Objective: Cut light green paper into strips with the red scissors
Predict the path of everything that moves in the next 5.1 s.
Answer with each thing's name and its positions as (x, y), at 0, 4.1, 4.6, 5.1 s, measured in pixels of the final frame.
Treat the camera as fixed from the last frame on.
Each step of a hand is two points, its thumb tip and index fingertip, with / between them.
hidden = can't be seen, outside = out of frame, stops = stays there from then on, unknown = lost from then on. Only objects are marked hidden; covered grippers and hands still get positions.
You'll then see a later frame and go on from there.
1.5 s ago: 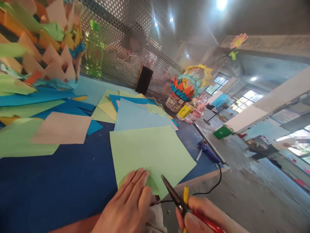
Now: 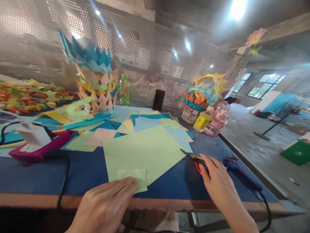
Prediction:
scissors with red and yellow handles: (198, 161) (202, 166) stops
large light green paper sheet: (143, 154) hidden (141, 159) (142, 162)
small light green paper piece: (132, 179) (152, 134) (154, 130) (147, 124)
left hand: (129, 195)/(140, 186) (156, 133)/(157, 128) (151, 127)/(151, 127) (145, 119)/(143, 118)

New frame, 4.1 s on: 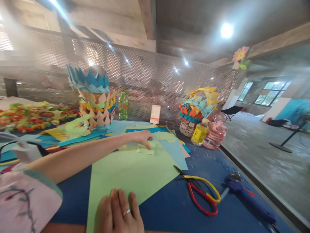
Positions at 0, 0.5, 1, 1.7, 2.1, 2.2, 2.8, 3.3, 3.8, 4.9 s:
large light green paper sheet: hidden (128, 178) (124, 182) (143, 206) (143, 195) (142, 190) (145, 176) (143, 174) (143, 176) (141, 176)
small light green paper piece: (146, 149) (148, 145) (142, 138) stops
left hand: (150, 148)/(152, 142) (145, 142)/(145, 142) (139, 134)/(138, 133) outside/(130, 217) (95, 224)/(112, 221) (98, 217)/(111, 215) (119, 183)/(116, 182) (120, 193)/(130, 170) outside/(143, 209) outside/(145, 210)

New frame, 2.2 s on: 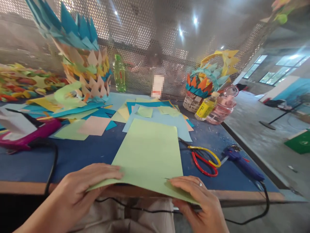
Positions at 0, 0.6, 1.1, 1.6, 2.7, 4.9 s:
large light green paper sheet: (149, 159) (151, 146) (149, 144) (149, 146) (147, 146) (148, 150)
left hand: (109, 180)/(121, 178) (125, 152)/(121, 152) (128, 161)/(137, 140) (139, 195)/(152, 173) (145, 198)/(154, 174) (127, 200)/(140, 175)
right hand: (177, 196)/(173, 185) (174, 161)/(180, 170) (173, 159)/(177, 168) (173, 159)/(177, 168) (173, 160)/(182, 151) (141, 195)/(143, 169)

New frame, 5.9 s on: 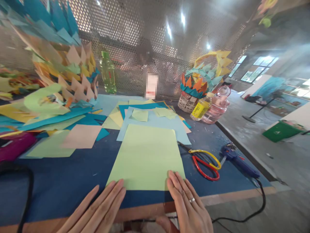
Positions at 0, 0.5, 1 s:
right hand: (160, 214)/(168, 181) (168, 210)/(172, 183) (189, 203)/(187, 181)

